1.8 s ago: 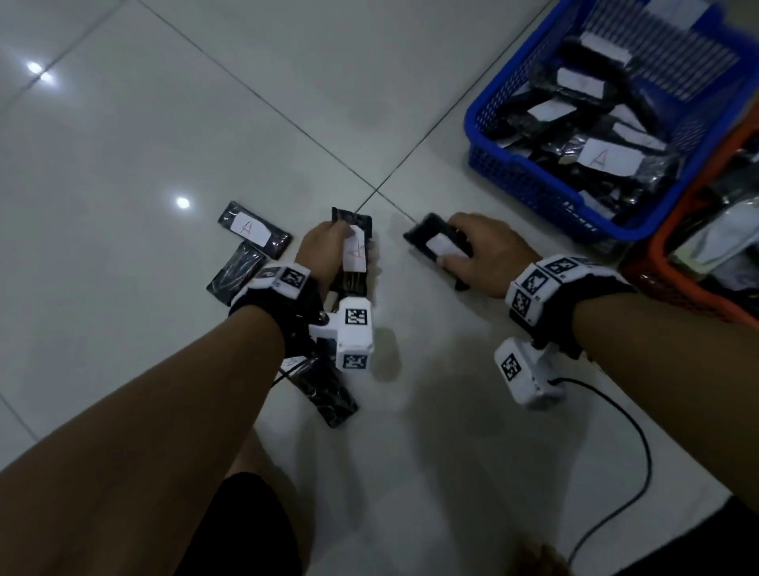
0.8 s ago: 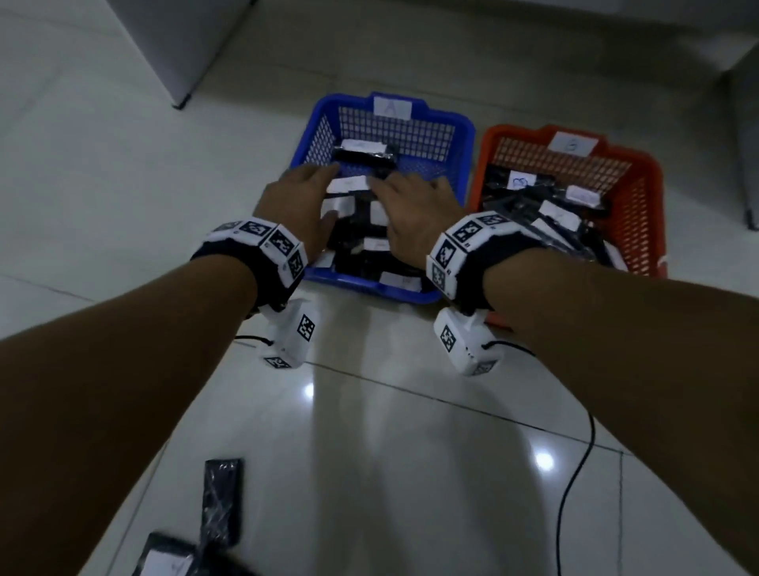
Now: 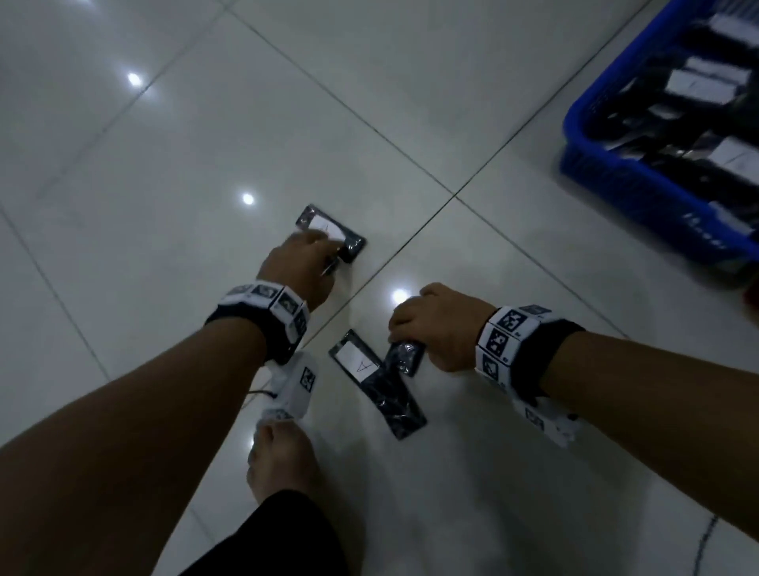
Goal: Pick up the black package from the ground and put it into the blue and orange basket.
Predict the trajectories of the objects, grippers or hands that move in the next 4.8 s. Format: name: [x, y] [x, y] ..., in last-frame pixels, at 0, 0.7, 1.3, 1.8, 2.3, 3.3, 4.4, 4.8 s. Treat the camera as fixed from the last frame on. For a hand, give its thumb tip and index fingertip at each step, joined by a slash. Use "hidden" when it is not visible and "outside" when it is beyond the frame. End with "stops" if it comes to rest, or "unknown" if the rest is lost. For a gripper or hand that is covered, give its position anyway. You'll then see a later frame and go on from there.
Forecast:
black package with white label: [331, 233] [392, 200] [739, 117] [703, 106] [703, 106] [703, 106] hidden hidden
black package with white label: [404, 354] [463, 235] outside outside stops
black package with white label: hidden hidden hidden hidden [319, 284] [385, 253] [704, 99] [704, 99]
black package with white label: [358, 362] [358, 362] [358, 362] [358, 362] [355, 359] [488, 209] [655, 135] [654, 133]
black package with white label: [400, 410] [400, 410] [400, 410] [400, 410] [400, 410] [400, 410] [400, 410] [414, 389]
left hand: [330, 277]/[340, 246] [404, 214]/[394, 204] [748, 119]/outside [525, 175]/[528, 140] [322, 307]/[303, 293] [390, 225]/[399, 241] [588, 169]/[581, 134] [452, 397]/[396, 361]
right hand: [430, 344]/[390, 338] [457, 228]/[457, 224] outside [648, 160]/[647, 128] [360, 370]/[385, 330] [479, 226]/[493, 210] [685, 186]/[677, 149] [455, 341]/[445, 289]

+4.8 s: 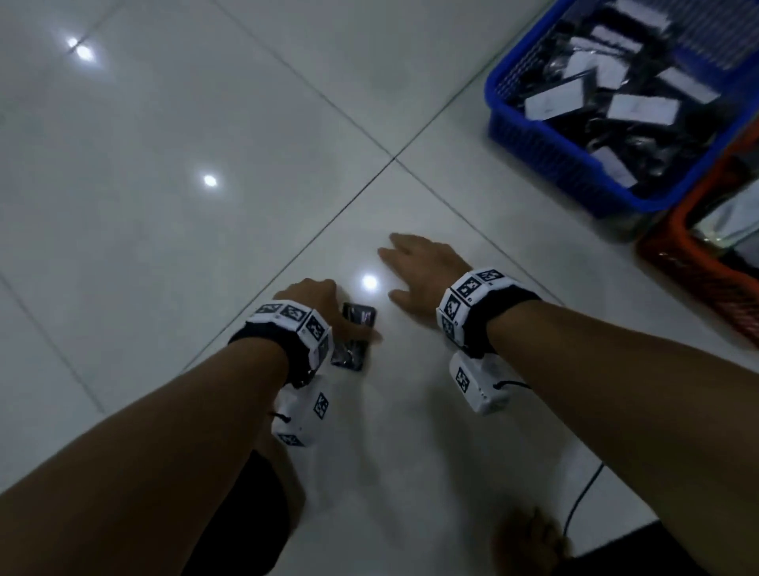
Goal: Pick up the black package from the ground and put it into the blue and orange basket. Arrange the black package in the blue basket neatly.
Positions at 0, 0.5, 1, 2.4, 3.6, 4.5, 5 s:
black package with white label: [353, 336] [362, 248] [552, 94] [625, 124] stops
black package with white label: [642, 14] [642, 14] [642, 14] [642, 14] [662, 25] [652, 21] [649, 21]
black package with white label: hidden hidden hidden hidden [711, 35] [705, 62] [700, 54]
left hand: [384, 338]/[336, 310] [367, 239]/[376, 240] [496, 67]/[472, 81] outside [634, 39]/[656, 14] [632, 32]/[630, 12] [631, 35]/[628, 14]
right hand: [391, 292]/[383, 245] [419, 215]/[417, 208] [577, 92]/[583, 83] [716, 12]/[703, 32] [687, 60]/[717, 23] [722, 49]/[720, 40] [734, 44]/[719, 22]

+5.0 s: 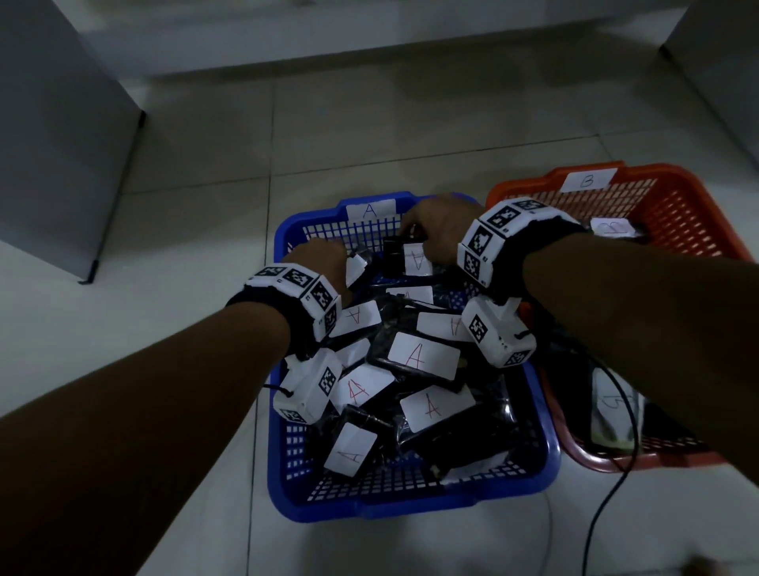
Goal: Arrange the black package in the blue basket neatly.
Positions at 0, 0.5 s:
black package with white label: [356, 317] [345, 330]
left hand: [352, 280]/[334, 266] [376, 307]/[358, 314]
right hand: [430, 243]/[402, 229] [424, 293]/[420, 281]

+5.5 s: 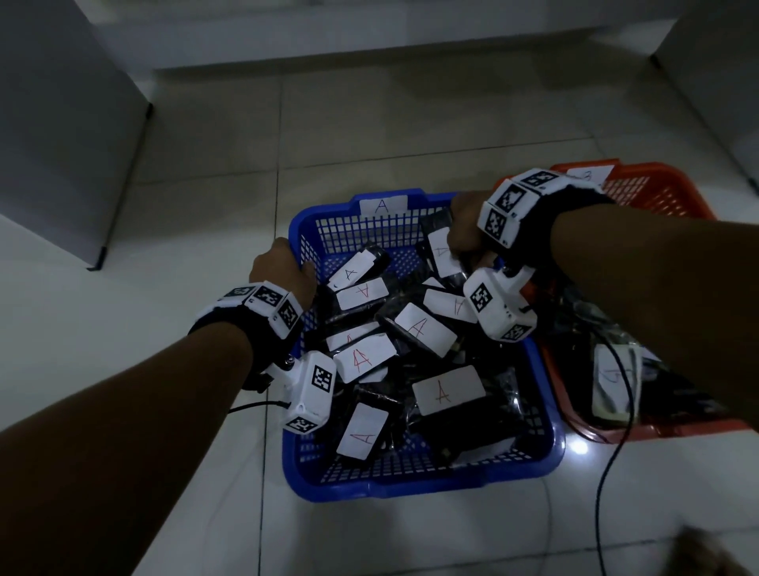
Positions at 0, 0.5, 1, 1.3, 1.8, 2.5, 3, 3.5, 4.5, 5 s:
black package with white label: [425, 329] [425, 329] [425, 329] [425, 329] [446, 246] hidden hidden hidden hidden hidden
black package with white label: hidden hidden [453, 271] [447, 273] [436, 277] hidden hidden [418, 242] [437, 280] [439, 296]
black package with white label: [362, 293] [362, 293] [362, 293] [367, 292] [380, 290] [357, 287] stops
left hand: [309, 259]/[291, 258] [309, 260]/[292, 257] [321, 250]/[300, 213] [427, 281]/[416, 291] [371, 271]/[358, 268] [316, 267]/[291, 251] [314, 275]/[304, 270] [332, 252]/[316, 227] [353, 236]/[341, 220] [358, 300]/[356, 281]

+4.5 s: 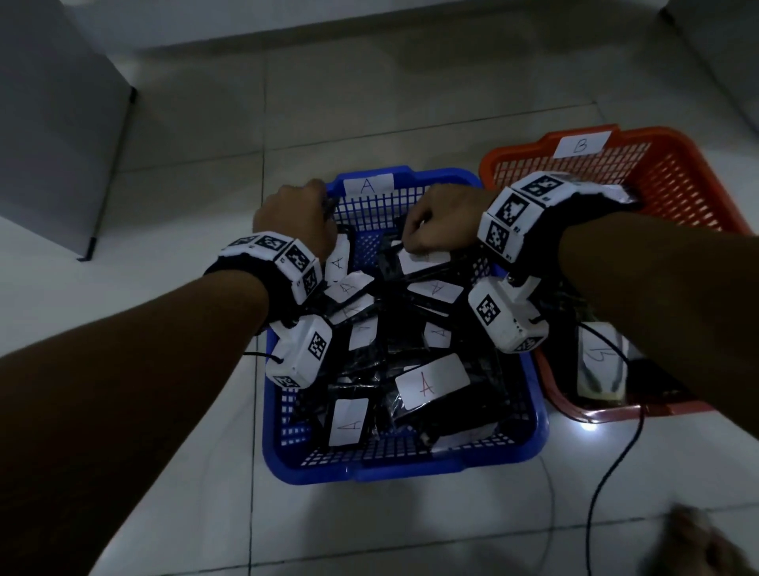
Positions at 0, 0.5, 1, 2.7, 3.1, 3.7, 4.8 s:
black package with white label: [338, 258] [321, 264] [344, 232] hidden [325, 244] [322, 269] [316, 267]
black package with white label: [422, 260] [426, 277] [424, 258] hidden hidden hidden [372, 259]
left hand: [334, 217]/[322, 201] [340, 283]/[339, 263] [355, 232]/[351, 220] [287, 221]/[286, 233] stops
right hand: [404, 247]/[407, 252] [399, 267]/[416, 254] [408, 234]/[430, 226] unknown

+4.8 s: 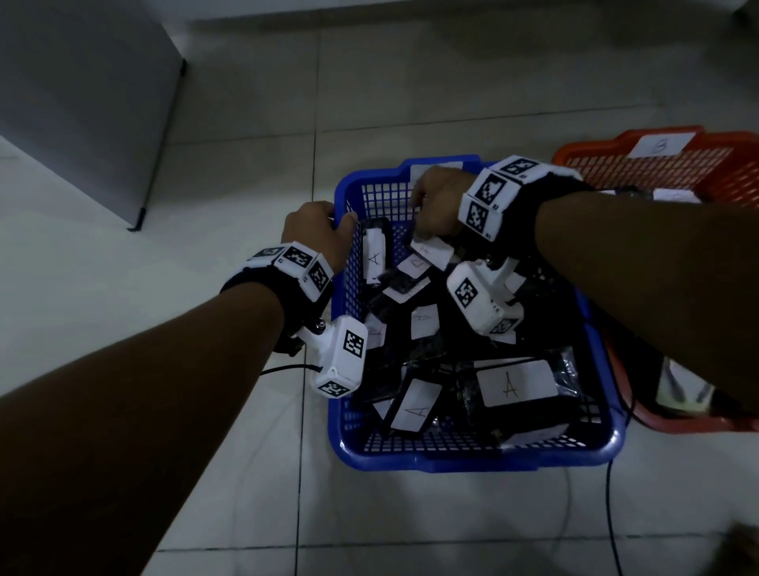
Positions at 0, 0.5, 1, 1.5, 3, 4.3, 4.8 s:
black package with white label: [375, 253] [371, 248] [374, 247] [374, 247] [375, 269] [373, 216] [420, 230]
black package with white label: [432, 249] [413, 259] hidden hidden [421, 264] [417, 260] hidden
left hand: [352, 205]/[346, 222] [352, 204]/[344, 221] [355, 207]/[343, 227] [372, 215]/[369, 184] [385, 242]/[368, 238] [367, 190]/[363, 174] [413, 201]/[415, 193]
right hand: [410, 232]/[415, 211] [375, 231]/[394, 223] [394, 264]/[408, 250] [437, 270]/[429, 264] [393, 242]/[386, 229] [434, 197]/[433, 205] [476, 246]/[471, 202]

